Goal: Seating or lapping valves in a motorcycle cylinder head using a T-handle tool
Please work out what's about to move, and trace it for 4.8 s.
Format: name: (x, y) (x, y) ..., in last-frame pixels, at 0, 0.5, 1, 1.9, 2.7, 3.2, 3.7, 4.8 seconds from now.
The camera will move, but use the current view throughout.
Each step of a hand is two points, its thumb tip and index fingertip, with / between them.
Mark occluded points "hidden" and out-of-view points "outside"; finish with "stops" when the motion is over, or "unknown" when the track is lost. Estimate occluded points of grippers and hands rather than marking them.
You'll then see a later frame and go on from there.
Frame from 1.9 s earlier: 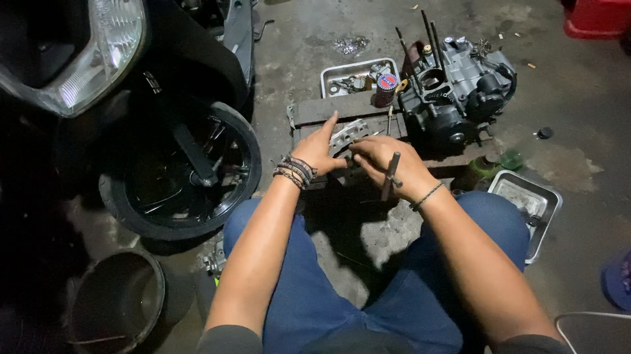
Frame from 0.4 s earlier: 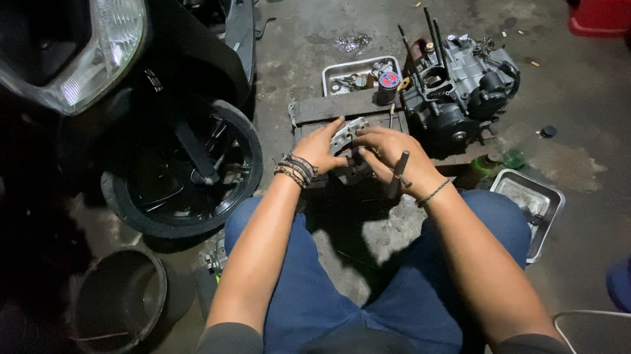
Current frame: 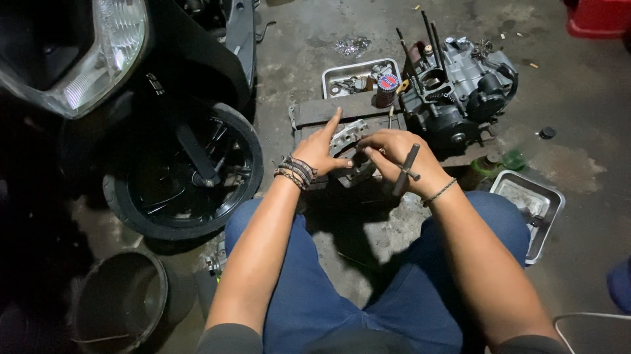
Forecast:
metal T-handle tool: (403, 169) (392, 176) (396, 172) (404, 166) (397, 172) (380, 184) (381, 182) (416, 146)
left hand: (352, 164)/(338, 109) (351, 163)/(339, 110) (349, 164)/(341, 119) stops
right hand: (367, 148)/(364, 149) (363, 153)/(360, 152) (366, 149)/(362, 149) (371, 143)/(364, 141) (368, 147)/(362, 145) (359, 159)/(363, 153) (360, 155)/(361, 155) (376, 135)/(367, 137)

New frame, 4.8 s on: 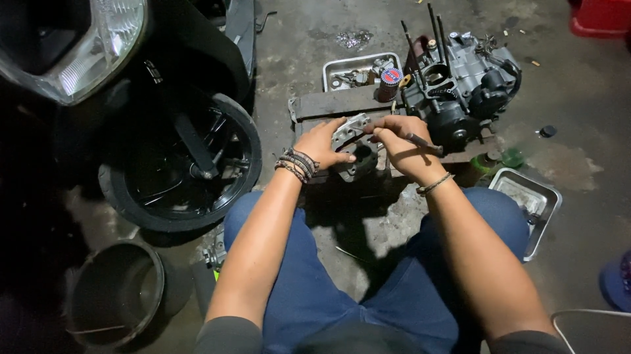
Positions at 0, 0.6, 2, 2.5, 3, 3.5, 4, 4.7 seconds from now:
metal T-handle tool: (418, 143) (403, 160) (414, 145) (396, 162) (402, 160) (398, 162) (387, 174) (385, 175)
right hand: (378, 131)/(368, 133) (376, 134)/(364, 135) (380, 131)/(367, 129) (372, 136)/(365, 135) (375, 137)/(365, 135) (366, 144)/(356, 142) (359, 150)/(355, 149) (356, 152)/(350, 149)

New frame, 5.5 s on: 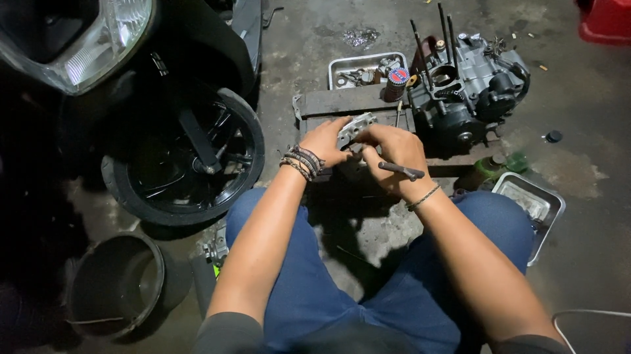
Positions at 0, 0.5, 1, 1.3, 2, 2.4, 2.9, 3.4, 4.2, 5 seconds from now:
metal T-handle tool: (399, 169) (399, 169) (396, 173) (401, 170) (411, 154) (409, 156) (404, 147) (409, 143) (399, 143) (404, 142)
left hand: (350, 156)/(346, 118) (351, 156)/(348, 118) (351, 156)/(348, 118) (352, 155)/(347, 117) (356, 159)/(347, 116) (357, 162)/(343, 115) (351, 167)/(329, 121) stops

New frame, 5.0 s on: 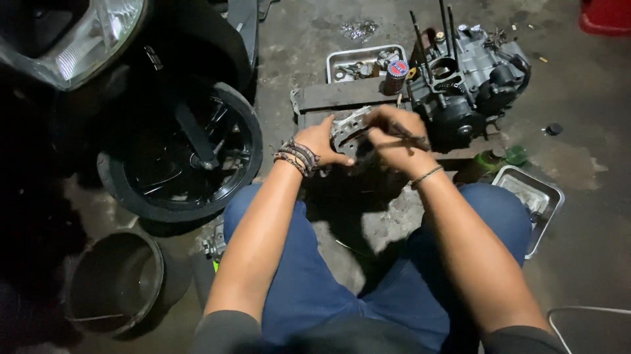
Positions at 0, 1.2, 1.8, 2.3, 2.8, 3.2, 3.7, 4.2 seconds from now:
metal T-handle tool: (406, 137) (414, 145) (406, 143) (405, 147) (421, 132) (426, 126) (419, 130) (394, 138)
right hand: (372, 130)/(365, 127) (390, 131)/(381, 126) (383, 132)/(381, 129) (380, 133)/(376, 131) (393, 123)/(382, 120) (395, 121)/(386, 118) (390, 124)/(380, 120) (375, 125)/(367, 125)

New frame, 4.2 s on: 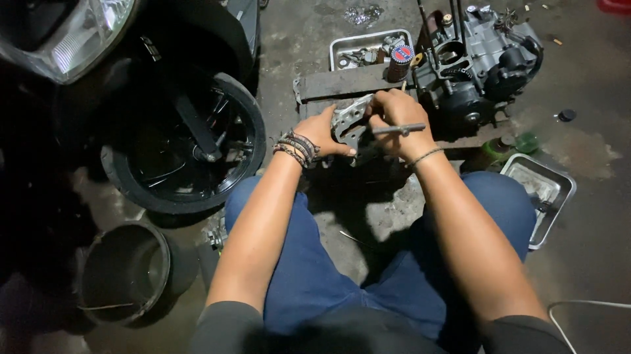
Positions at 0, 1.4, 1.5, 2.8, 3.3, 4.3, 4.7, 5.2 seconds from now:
metal T-handle tool: (397, 129) (392, 147) (385, 149) (379, 155) (370, 154) (416, 135) (422, 131) (429, 134)
right hand: (377, 116)/(369, 116) (358, 138)/(353, 136) (354, 138)/(352, 135) (353, 143)/(344, 127) (350, 140)/(343, 125) (381, 128)/(372, 113) (394, 122)/(386, 111) (385, 130)/(378, 120)

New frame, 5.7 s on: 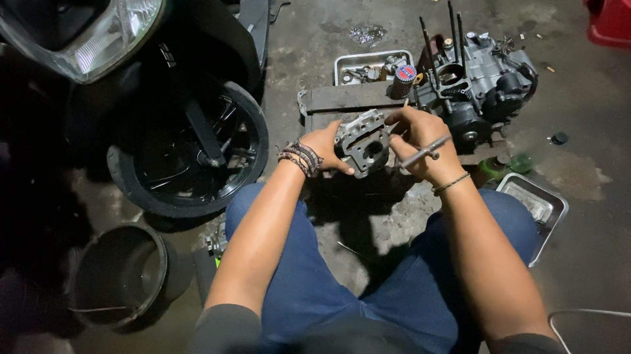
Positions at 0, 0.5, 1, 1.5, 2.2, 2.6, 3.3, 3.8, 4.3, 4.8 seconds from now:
metal T-handle tool: (423, 151) (427, 147) (436, 140) (431, 143) (433, 140) (429, 142) (425, 140) (423, 142) (422, 133) (425, 136)
left hand: (353, 172)/(337, 124) (353, 172)/(338, 122) (352, 172)/(337, 121) (353, 172)/(337, 121) (352, 172)/(337, 121) (358, 169)/(337, 119) (370, 145)/(361, 119) (366, 150)/(363, 115) (369, 125)/(358, 109) (356, 153)/(331, 128)
right hand: (399, 138)/(389, 124) (402, 133)/(391, 119) (394, 135)/(387, 126) (398, 133)/(389, 123) (396, 134)/(386, 123) (399, 132)/(391, 123) (395, 132)/(390, 123) (395, 131)/(387, 122) (395, 127)/(386, 119) (384, 133)/(379, 125)

